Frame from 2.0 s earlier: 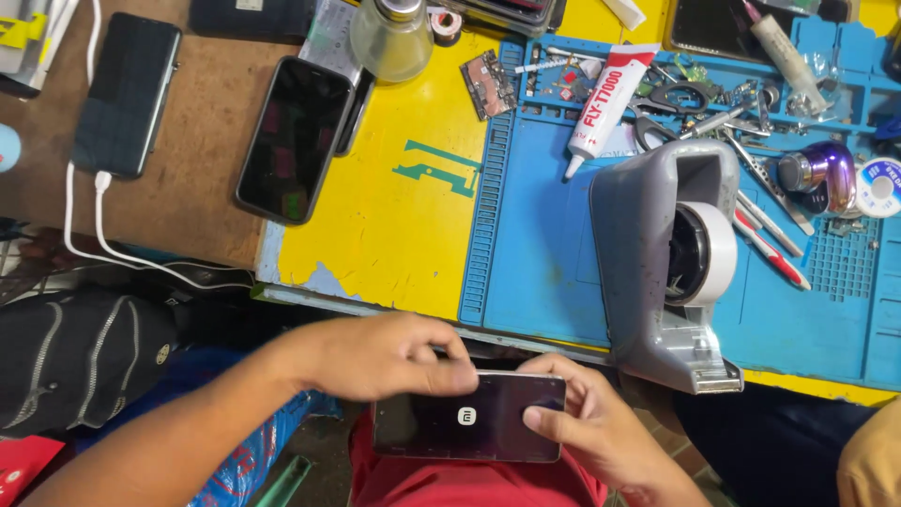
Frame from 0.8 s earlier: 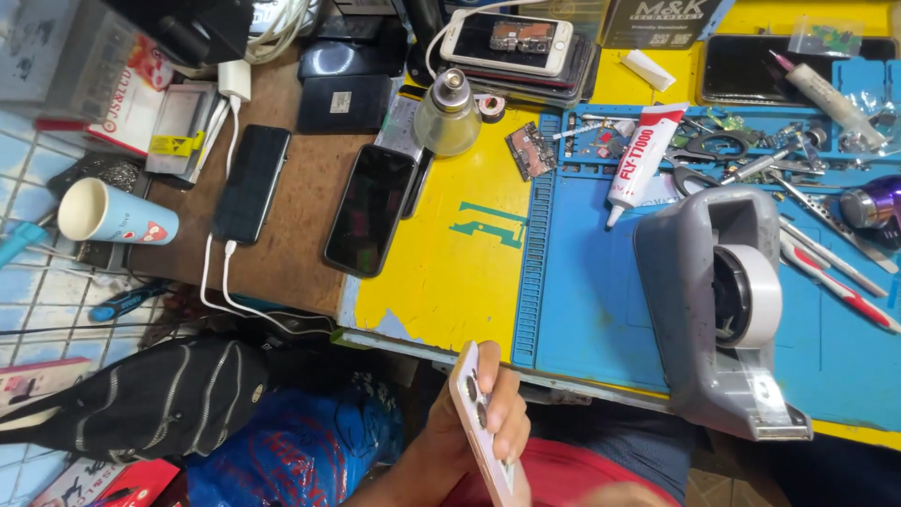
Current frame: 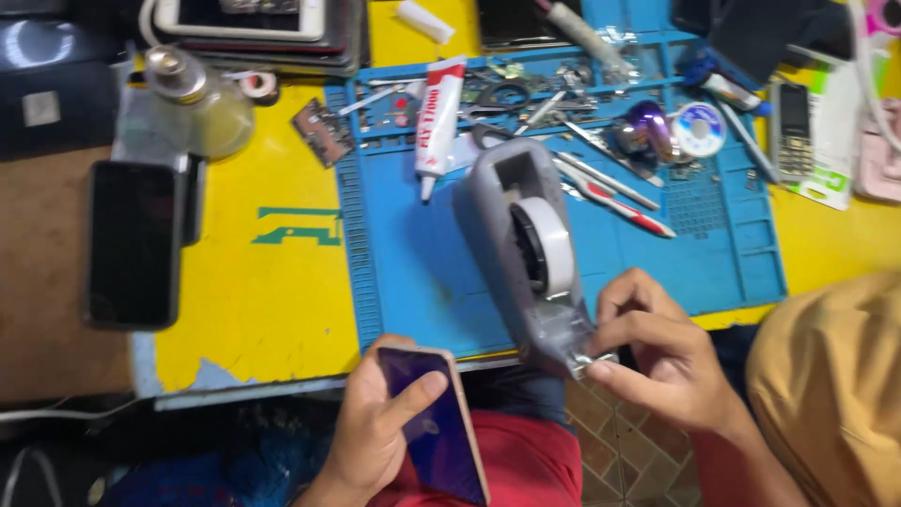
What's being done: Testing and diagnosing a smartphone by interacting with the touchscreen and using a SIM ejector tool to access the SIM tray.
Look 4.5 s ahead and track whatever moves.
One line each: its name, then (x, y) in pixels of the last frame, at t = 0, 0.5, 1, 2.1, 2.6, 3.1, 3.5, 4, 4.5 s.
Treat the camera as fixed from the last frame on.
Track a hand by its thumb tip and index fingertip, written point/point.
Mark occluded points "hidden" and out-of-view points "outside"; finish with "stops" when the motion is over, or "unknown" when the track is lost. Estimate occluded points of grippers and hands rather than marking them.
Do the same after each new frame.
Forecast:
Xiaomi smartphone: (432, 425) (437, 429) (445, 438) (427, 446) (432, 444) (433, 444) (426, 443) (422, 445) (412, 452)
left hand: (438, 376)/(415, 354) (443, 381)/(426, 370) (454, 389)/(437, 374) (478, 416)/(468, 404) (478, 423)/(460, 408) (475, 428)/(454, 408) (468, 421)/(451, 407) (460, 429)/(442, 410) (439, 423)/(434, 406)
right hand: (589, 369)/(585, 354) (595, 370)/(598, 364) (606, 388)/(600, 392) (497, 439)/(501, 449) (492, 440)/(496, 444) (492, 439)/(492, 441) (489, 438)/(487, 442) (481, 439)/(481, 442) (448, 432)/(451, 433)

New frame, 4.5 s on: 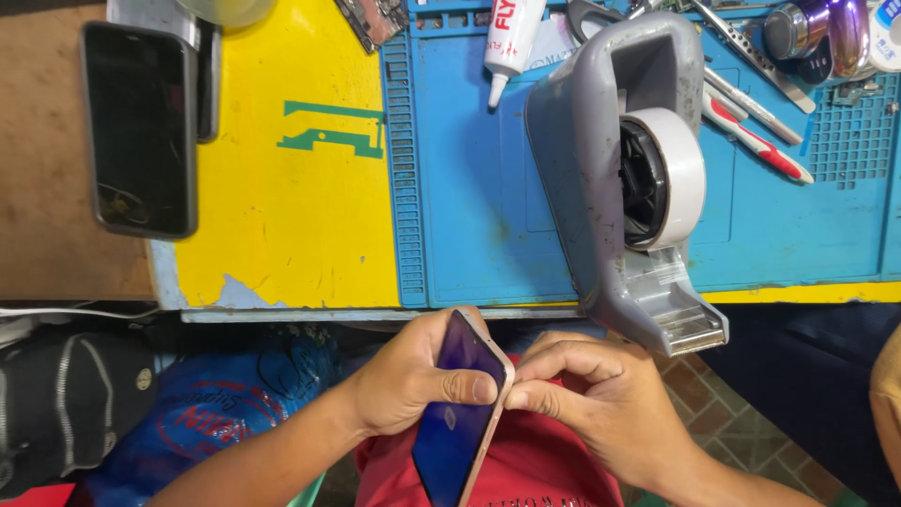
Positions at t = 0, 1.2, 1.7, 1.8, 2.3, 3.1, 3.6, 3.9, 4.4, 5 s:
Xiaomi smartphone: (459, 411) (442, 419) (448, 396) (448, 383) (433, 334) (418, 302) (408, 301) (402, 299) (394, 261) (373, 310)
left hand: (494, 385)/(484, 360) (450, 476)/(447, 395) (473, 418)/(454, 354) (467, 376)/(446, 328) (374, 282)/(430, 246) (355, 261)/(392, 271) (370, 277)/(377, 241) (295, 284)/(320, 235) (381, 310)/(273, 191) (421, 317)/(346, 237)
right hand: (504, 396)/(506, 397) (478, 459)/(497, 439) (516, 400)/(493, 399) (507, 393)/(452, 327) (454, 393)/(430, 327) (455, 337)/(418, 309) (437, 357)/(411, 308) (460, 317)/(463, 307) (438, 254)/(423, 234) (560, 299)/(467, 247)

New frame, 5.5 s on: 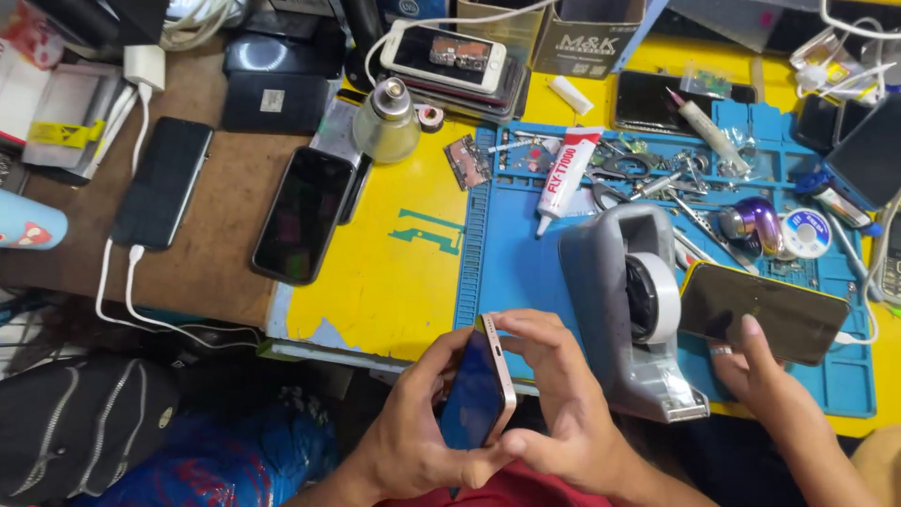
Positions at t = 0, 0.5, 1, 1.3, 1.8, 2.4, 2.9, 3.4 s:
Xiaomi smartphone: (479, 394) (474, 398) (445, 447) (406, 472) (365, 484) (362, 497) (394, 506) (404, 502)
left hand: (511, 449)/(496, 331) (495, 453)/(495, 341) (420, 489)/(459, 394) outside/(459, 422) outside/(448, 476) outside/(450, 478) outside/(422, 474) outside/(449, 463)
right hand: (512, 439)/(503, 326) (489, 427)/(490, 331) (528, 420)/(485, 401) outside outside outside outside (555, 368)/(539, 367)

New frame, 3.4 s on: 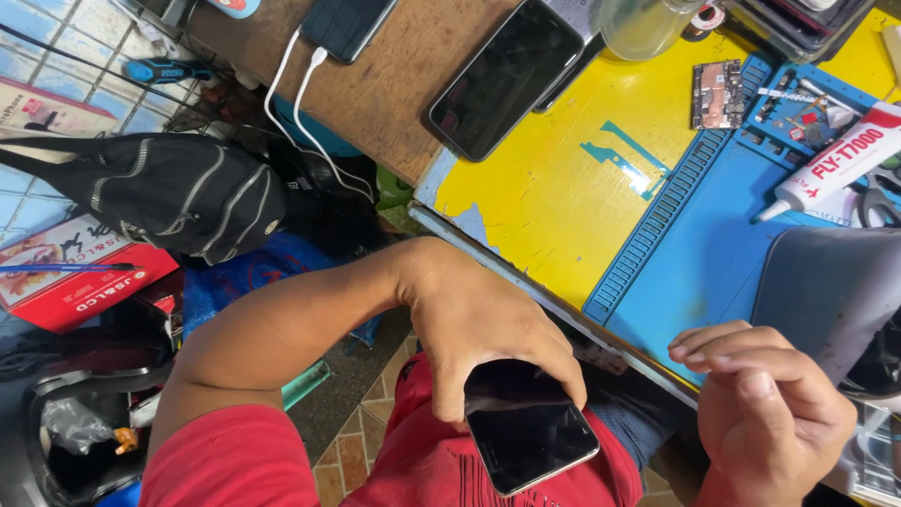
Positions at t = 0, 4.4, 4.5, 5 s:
Xiaomi smartphone: (524, 422) outside outside outside
grey tape dispenser: (838, 317) hidden hidden (812, 316)
left hand: (452, 426)/(581, 410) outside/(778, 409) outside/(796, 414) (763, 437)/(726, 397)
right hand: (749, 378)/(718, 365) outside/(859, 413) outside outside

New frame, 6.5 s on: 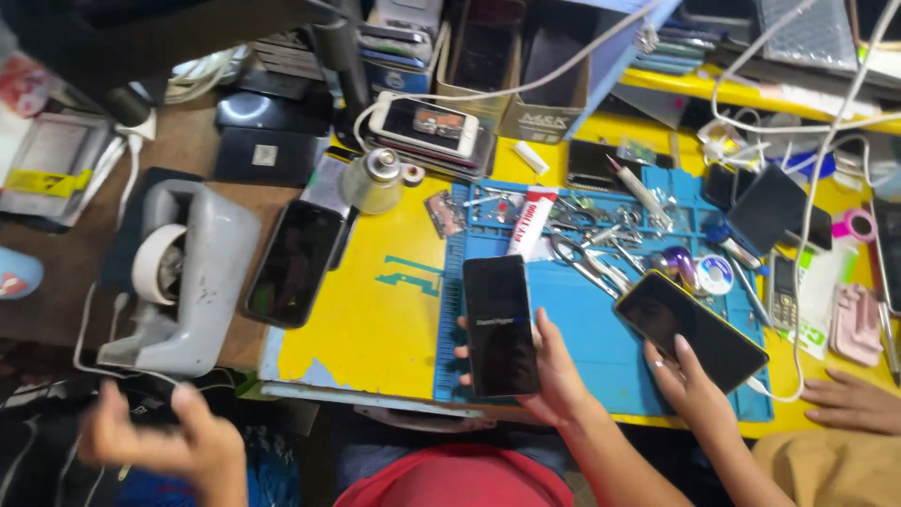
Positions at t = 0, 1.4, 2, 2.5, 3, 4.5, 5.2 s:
Xiaomi smartphone: (500, 325) (482, 326) (482, 326) (482, 326) (482, 326) (488, 328) (491, 300)
right hand: (538, 307)/(469, 308) (572, 351)/(553, 331) (570, 349)/(549, 329) (576, 353)/(552, 346) (570, 360)/(555, 368) (542, 319)/(527, 285) (523, 269)/(497, 257)

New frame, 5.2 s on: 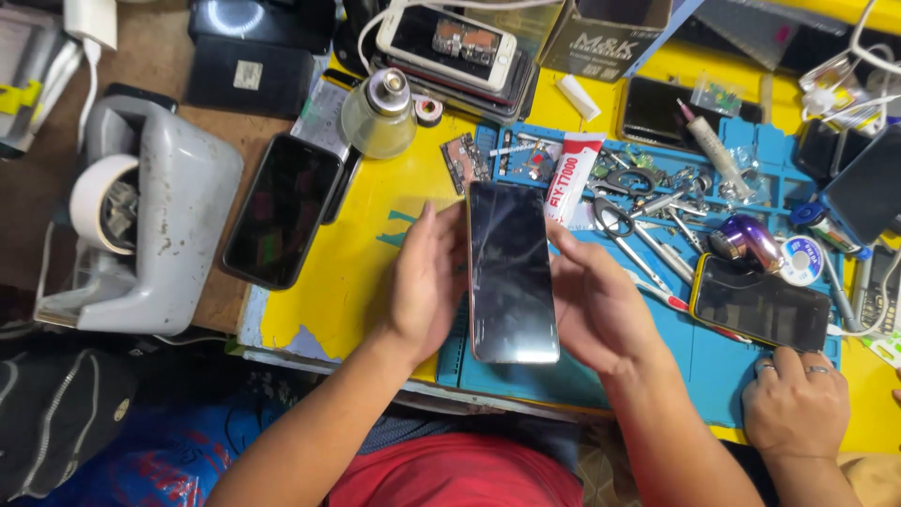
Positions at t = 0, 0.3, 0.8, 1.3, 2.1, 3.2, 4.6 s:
Xiaomi smartphone: (511, 272) (517, 216) (503, 216) (485, 298) (294, 451) outside (362, 472)
grey tape dispenser: (141, 218) (141, 218) (141, 218) (141, 218) (141, 218) (160, 194) (449, 301)
left hand: (427, 207)/(480, 201) (457, 120)/(521, 123) (441, 108)/(498, 106) (315, 310)/(375, 214) (240, 444)/(268, 413) outside (375, 452)/(376, 444)
right hand: (556, 240)/(524, 222) (565, 178)/(524, 160) (562, 205)/(513, 191) (526, 314)/(523, 271) (195, 394)/(219, 347) (75, 328)/(138, 302) (459, 397)/(496, 363)

